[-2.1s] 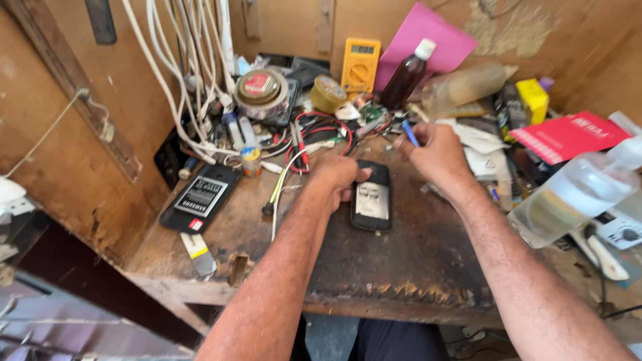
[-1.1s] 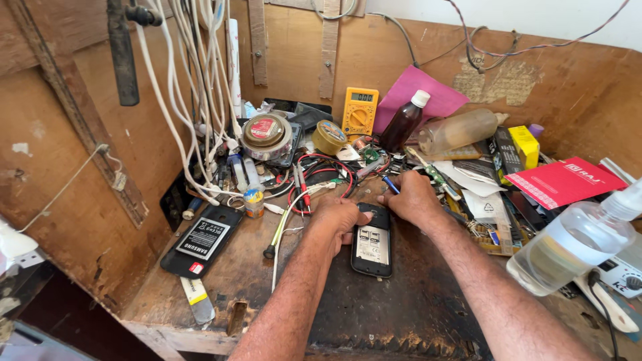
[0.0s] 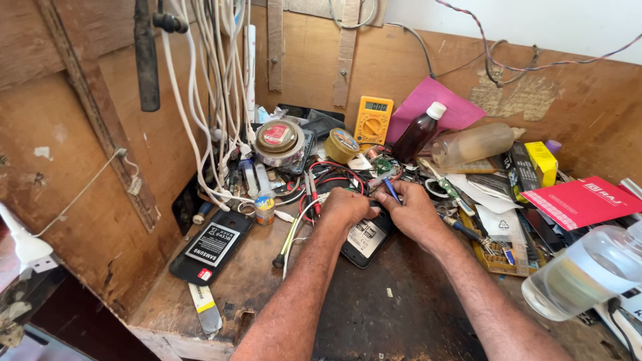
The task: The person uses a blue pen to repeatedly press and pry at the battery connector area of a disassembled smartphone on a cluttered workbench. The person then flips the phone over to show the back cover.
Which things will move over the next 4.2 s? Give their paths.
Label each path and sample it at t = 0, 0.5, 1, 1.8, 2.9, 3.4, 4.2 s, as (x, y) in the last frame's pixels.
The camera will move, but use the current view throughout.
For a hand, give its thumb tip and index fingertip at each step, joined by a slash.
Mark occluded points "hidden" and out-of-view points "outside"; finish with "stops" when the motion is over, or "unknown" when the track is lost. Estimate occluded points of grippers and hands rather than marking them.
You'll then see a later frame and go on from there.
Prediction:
blue pen-like tool: (393, 193) (393, 195) (395, 193) (393, 191) (394, 193) (422, 182) (407, 181)
right hand: (379, 195)/(377, 194) (378, 197)/(377, 196) (380, 198)/(377, 195) (375, 196)/(376, 197) (379, 197)/(377, 202) (416, 168)/(406, 169) (408, 176)/(419, 157)

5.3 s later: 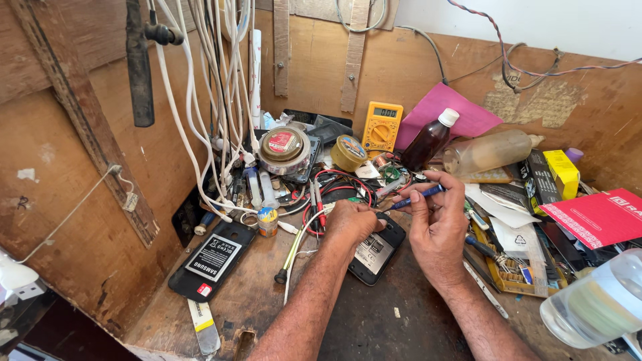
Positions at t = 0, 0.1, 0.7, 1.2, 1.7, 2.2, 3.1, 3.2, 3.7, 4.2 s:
blue pen-like tool: (413, 199) (413, 199) (413, 200) (408, 196) (402, 187) (410, 195) (419, 203) (419, 203) (417, 204) (413, 203)
right hand: (414, 193)/(427, 175) (414, 193)/(427, 175) (414, 193)/(426, 176) (407, 189)/(416, 174) (392, 180)/(408, 174) (406, 186)/(418, 177) (422, 194)/(434, 183) (423, 194)/(436, 182) (420, 195)/(432, 183) (414, 194)/(425, 183)

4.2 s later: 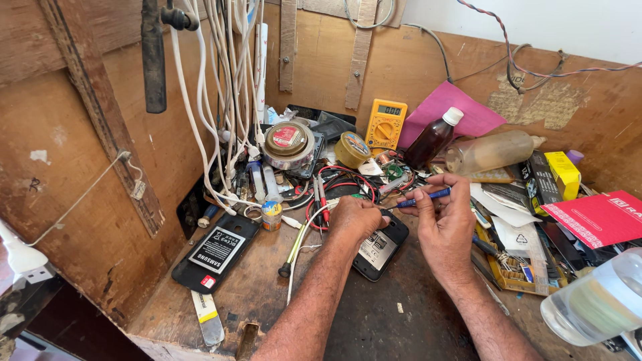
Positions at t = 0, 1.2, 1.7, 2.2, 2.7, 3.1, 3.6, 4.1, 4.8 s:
blue pen-like tool: (418, 200) (450, 196) (407, 215) (412, 204) (409, 207) (401, 207) (413, 206) stops
right hand: (419, 191)/(430, 180) (444, 182)/(452, 174) (406, 221)/(395, 206) (397, 209)/(395, 208) (389, 208)/(391, 208) (390, 206)/(394, 204) (400, 207)/(402, 208) (395, 212)/(400, 212) (395, 209)/(400, 210)

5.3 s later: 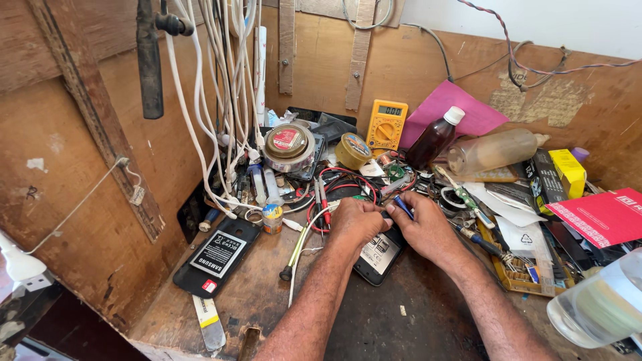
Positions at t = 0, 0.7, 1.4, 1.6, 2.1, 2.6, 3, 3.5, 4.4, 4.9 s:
blue pen-like tool: (405, 209) (406, 207) (409, 206) (423, 194) (447, 191) (434, 198) (428, 201) (425, 201) (422, 201) (420, 202)
right hand: (390, 208)/(394, 210) (390, 206)/(390, 210) (390, 206)/(390, 210) (412, 193)/(408, 199) (457, 177)/(447, 175) (439, 191)/(454, 176) (431, 195)/(443, 179) (428, 196)/(439, 180) (426, 197)/(436, 181) (424, 197)/(435, 182)

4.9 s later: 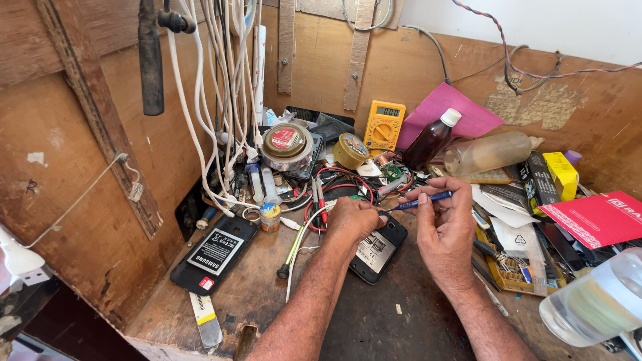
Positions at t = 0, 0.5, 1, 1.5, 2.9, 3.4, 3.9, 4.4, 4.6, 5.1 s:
blue pen-like tool: (418, 202) (418, 201) (422, 200) (419, 202) (435, 192) (407, 211) (404, 210) (409, 209) (415, 200) (441, 193)
right hand: (422, 196)/(433, 182) (419, 195)/(430, 183) (424, 194)/(436, 180) (421, 195)/(432, 182) (421, 192)/(422, 187) (390, 211)/(394, 213) (389, 211)/(394, 207) (388, 209)/(392, 216) (402, 197)/(401, 207) (445, 183)/(442, 178)

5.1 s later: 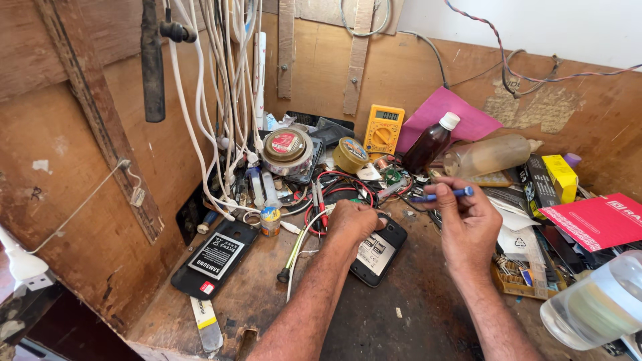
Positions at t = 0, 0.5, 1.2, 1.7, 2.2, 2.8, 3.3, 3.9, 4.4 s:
blue pen-like tool: (437, 196) (420, 204) (417, 206) (414, 205) (415, 205) (406, 212) (402, 215) (434, 223) (460, 212)
right hand: (441, 186)/(438, 181) (424, 196)/(433, 185) (421, 198)/(429, 187) (418, 198)/(427, 188) (419, 198)/(428, 188) (389, 215)/(390, 212) (390, 218)/(393, 215) (422, 227)/(428, 223) (443, 213)/(449, 208)

